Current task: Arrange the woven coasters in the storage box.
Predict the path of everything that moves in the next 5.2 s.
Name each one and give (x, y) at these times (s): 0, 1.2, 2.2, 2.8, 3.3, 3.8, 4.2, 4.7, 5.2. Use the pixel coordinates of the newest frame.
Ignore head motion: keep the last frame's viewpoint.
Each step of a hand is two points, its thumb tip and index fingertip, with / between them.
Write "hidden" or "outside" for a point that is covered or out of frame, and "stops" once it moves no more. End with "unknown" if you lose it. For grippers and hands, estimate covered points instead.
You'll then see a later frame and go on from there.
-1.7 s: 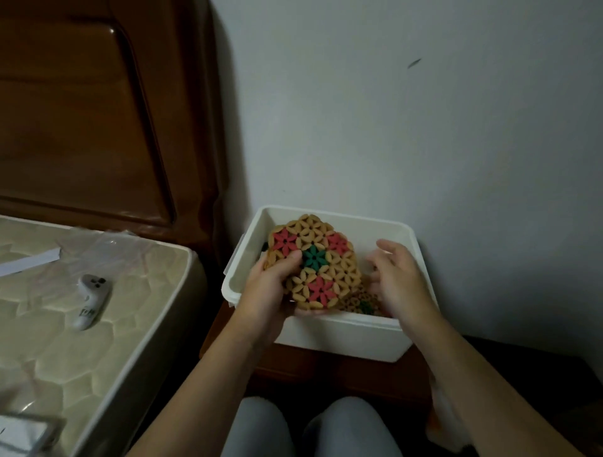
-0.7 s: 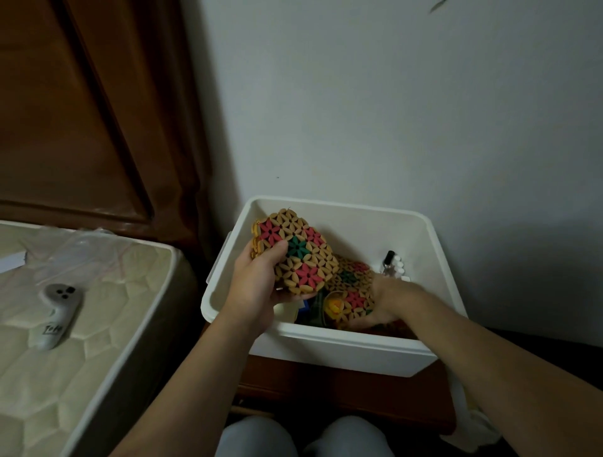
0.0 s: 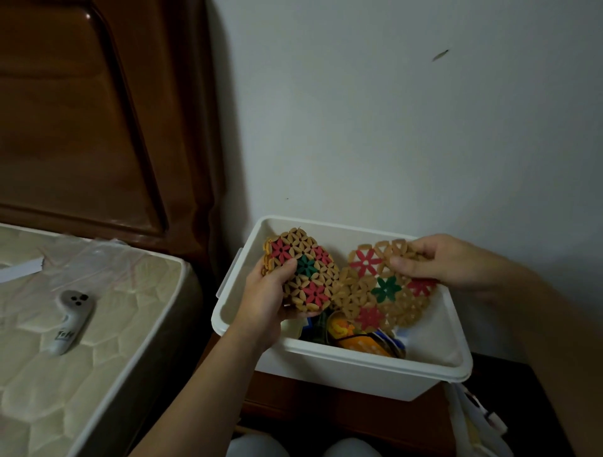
stack of woven flower coasters: (301, 269) (312, 272) (295, 267) (313, 322) (359, 358) (345, 297) (294, 259) (292, 260) (276, 249)
woven flower coaster: (386, 285) (325, 268) (298, 264) (311, 329) hidden hidden hidden hidden hidden
woven flower coaster: hidden hidden (353, 286) (374, 296) (367, 352) (350, 293) (296, 257) (294, 258) (277, 247)
orange carton: (358, 339) (358, 339) (358, 339) (358, 339) (358, 339) (358, 339) (358, 339) (349, 324) (349, 296)
coiled black and white cables: (363, 335) (363, 335) (363, 335) (363, 335) (363, 335) (363, 335) (363, 335) (351, 324) (339, 305)
left hand: (295, 261)/(295, 250) (319, 263)/(315, 253) (291, 256)/(279, 249) (324, 313)/(315, 287) (310, 304)/(357, 320) (342, 280)/(326, 263) (285, 249)/(276, 238) (283, 251)/(277, 243) (264, 245)/(256, 237)
right hand: (389, 266)/(386, 273) (323, 232)/(335, 218) (356, 279)/(373, 286) (393, 259)/(362, 264) (389, 304)/(373, 301) (387, 244)/(356, 254) (361, 311)/(370, 315) (351, 354)/(362, 335) (343, 306)/(368, 309)

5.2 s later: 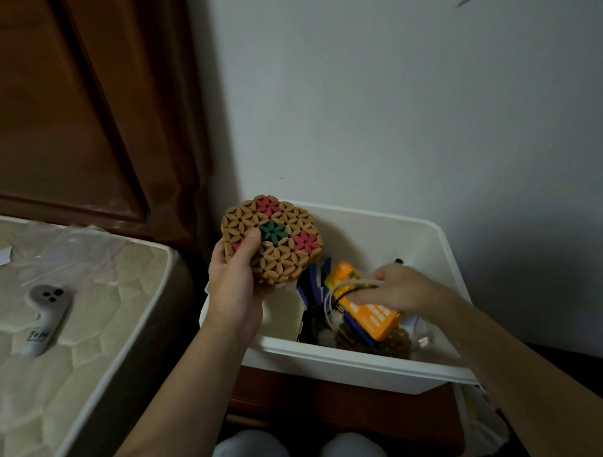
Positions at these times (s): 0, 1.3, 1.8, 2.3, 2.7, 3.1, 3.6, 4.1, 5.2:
stack of woven flower coasters: (271, 238) (254, 231) (280, 256) (283, 256) (285, 257) (286, 257) (274, 253) (272, 252) outside
woven flower coaster: (272, 236) (254, 228) (283, 253) (286, 253) (288, 254) (290, 255) (277, 250) (276, 249) hidden
woven flower coaster: (379, 343) (379, 343) (379, 343) (379, 343) (379, 343) (379, 343) (379, 343) (367, 333) outside
orange carton: (363, 302) (300, 274) (351, 302) stops
blue stand pen: (356, 329) (356, 329) (356, 329) (350, 321) (353, 317) (346, 268) (367, 275) stops
coiled black and white cables: (343, 297) (322, 299) (326, 309) (326, 309) (326, 309) (328, 293) (350, 310) stops
left hand: (257, 234)/(248, 224) (240, 231)/(230, 219) (268, 242)/(252, 234) (272, 241)/(257, 235) (275, 241)/(256, 234) (276, 242)/(259, 234) (263, 240)/(246, 234) (262, 241)/(244, 233) outside/(335, 415)
right hand: (346, 298)/(374, 301) (280, 258)/(288, 249) (365, 316)/(368, 314) (354, 335)/(363, 321) (346, 328)/(364, 328) (353, 276)/(352, 268) (366, 313)/(382, 295) (374, 339)/(385, 324) (501, 446)/(447, 415)

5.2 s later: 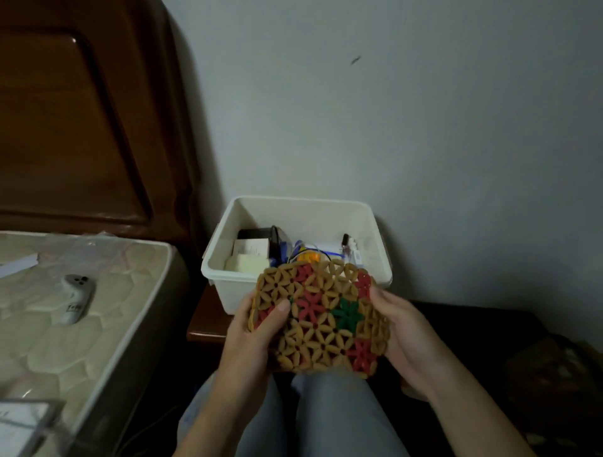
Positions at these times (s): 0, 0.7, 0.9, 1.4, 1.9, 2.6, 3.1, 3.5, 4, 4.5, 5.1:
stack of woven flower coasters: (297, 316) (325, 413) (336, 408) (360, 386) (356, 385) (362, 390) (358, 382) (356, 311) (382, 207) (377, 225) (334, 259)
woven flower coaster: (339, 317) (329, 417) (341, 415) (365, 404) (363, 404) (369, 409) (360, 397) (360, 320) (377, 205) (370, 220) (329, 256)
orange carton: (309, 256) (309, 256) (309, 256) (309, 256) (309, 256) (309, 256) (309, 256) (309, 256) (309, 256) (307, 291) (287, 266)
left hand: (290, 306)/(282, 288) (323, 415)/(309, 379) (333, 410)/(322, 368) (351, 400)/(341, 353) (354, 395)/(340, 362) (366, 404)/(348, 349) (354, 392)/(337, 354) (349, 312)/(337, 281) (336, 219)/(335, 212) (320, 299)/(327, 286) (296, 282)/(300, 278)
right hand: (369, 293)/(348, 291) (349, 371)/(342, 357) (356, 370)/(353, 351) (381, 358)/(370, 350) (389, 351)/(372, 342) (381, 349)/(369, 358) (364, 378)/(370, 356) (369, 310)/(372, 283) (385, 200)/(391, 195) (378, 216)/(383, 213) (326, 250)/(339, 243)

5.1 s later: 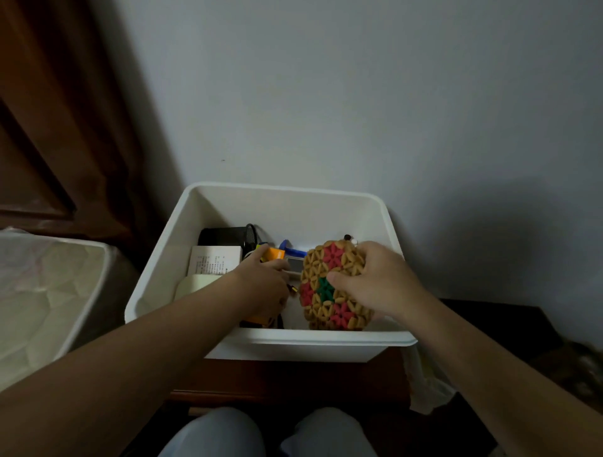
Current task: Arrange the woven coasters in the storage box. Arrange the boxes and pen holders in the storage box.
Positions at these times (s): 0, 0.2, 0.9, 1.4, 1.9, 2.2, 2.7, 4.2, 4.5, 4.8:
stack of woven flower coasters: (335, 285) (326, 294) (316, 307) (307, 309) (301, 307) (316, 312) (293, 309) (281, 316) stops
woven flower coaster: (330, 287) (322, 297) (317, 309) (309, 312) (302, 309) (321, 314) hidden (285, 314) stops
orange carton: (268, 283) (266, 282) (265, 280) (267, 281) (261, 280) (262, 285) (263, 298) stops
pale green square box: (196, 287) (196, 287) (196, 287) (196, 287) (196, 287) (196, 287) (196, 287) (322, 284) (325, 310) (336, 311)
left hand: (281, 307)/(286, 296) (279, 306)/(286, 297) (281, 303)/(289, 294) (282, 304)/(288, 296) (278, 308)/(282, 304) (275, 307)/(288, 295) (205, 273)/(217, 247) (248, 275)/(256, 258) (259, 295)/(269, 295) (259, 297)/(266, 295)
right hand: (325, 273)/(343, 259) (321, 286)/(336, 273) (324, 308)/(352, 295) (310, 302)/(304, 284) (291, 332)/(294, 300) (304, 297)/(299, 279) (275, 328)/(272, 306) (344, 270)/(328, 245) (350, 304)/(332, 280) (373, 296)/(354, 286)

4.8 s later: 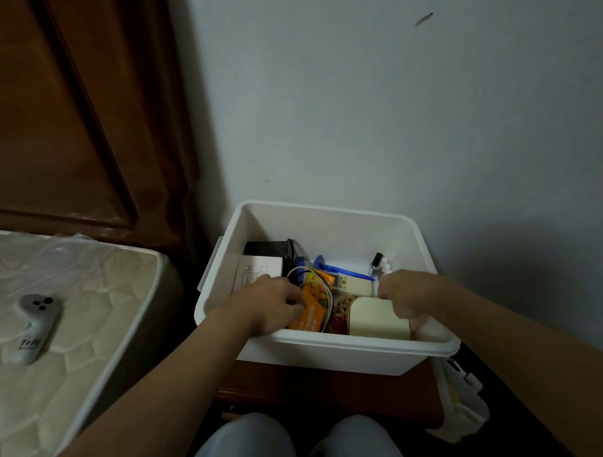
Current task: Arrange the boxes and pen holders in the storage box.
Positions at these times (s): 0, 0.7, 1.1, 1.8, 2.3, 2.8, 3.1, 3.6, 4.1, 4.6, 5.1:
pale green square box: (379, 319) (359, 296) stops
white and green medicine box: (257, 271) (258, 273) (264, 279) (221, 230) (211, 227) (206, 229) (202, 230) (204, 231) (206, 231) (227, 231) (227, 233)
blue box with white label: hidden hidden hidden (257, 297) (252, 315) (265, 311) (288, 308) stops
left hand: (304, 304)/(309, 304) (273, 298)/(268, 272) (261, 271)/(247, 243) (227, 245)/(212, 218) (227, 248)/(198, 220) (218, 246)/(190, 222) (218, 245)/(189, 223) (217, 245)/(190, 222) (219, 247)/(192, 223) (237, 254)/(216, 226) (238, 253)/(219, 228)
right hand: (407, 310)/(387, 301) (328, 264)/(320, 267) (264, 274)/(285, 260) (280, 258)/(279, 256) (269, 331)/(240, 291) (260, 335)/(258, 313) (245, 334)/(230, 308) (244, 338)/(231, 315) (234, 337)/(235, 330) (312, 245)/(314, 255) (330, 257)/(337, 246)

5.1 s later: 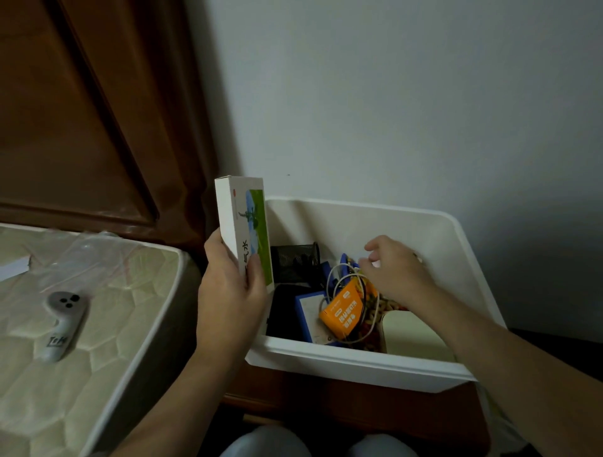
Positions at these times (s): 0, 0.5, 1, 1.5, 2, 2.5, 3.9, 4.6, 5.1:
orange carton: (346, 308) (337, 302) (360, 269) (272, 244) (258, 263) (271, 253) (228, 220) (224, 243) (234, 244)
white and green medicine box: (245, 234) (240, 235) (245, 238) (257, 245) (247, 239) (255, 243) (225, 191) (213, 218) (212, 218)
left hand: (257, 256)/(236, 228) (248, 252)/(224, 227) (252, 252)/(226, 228) (247, 246)/(242, 223) (274, 251)/(244, 223) (236, 238)/(239, 228) (261, 215)/(215, 191) (250, 241)/(202, 221) (251, 242)/(203, 221)
right hand: (358, 258)/(366, 245) (332, 338)/(334, 280) (353, 269)/(366, 263) (298, 282)/(285, 234) (261, 313)/(293, 224) (304, 283)/(311, 229) (294, 274)/(308, 216) (289, 331)/(268, 332) (295, 258)/(312, 257)

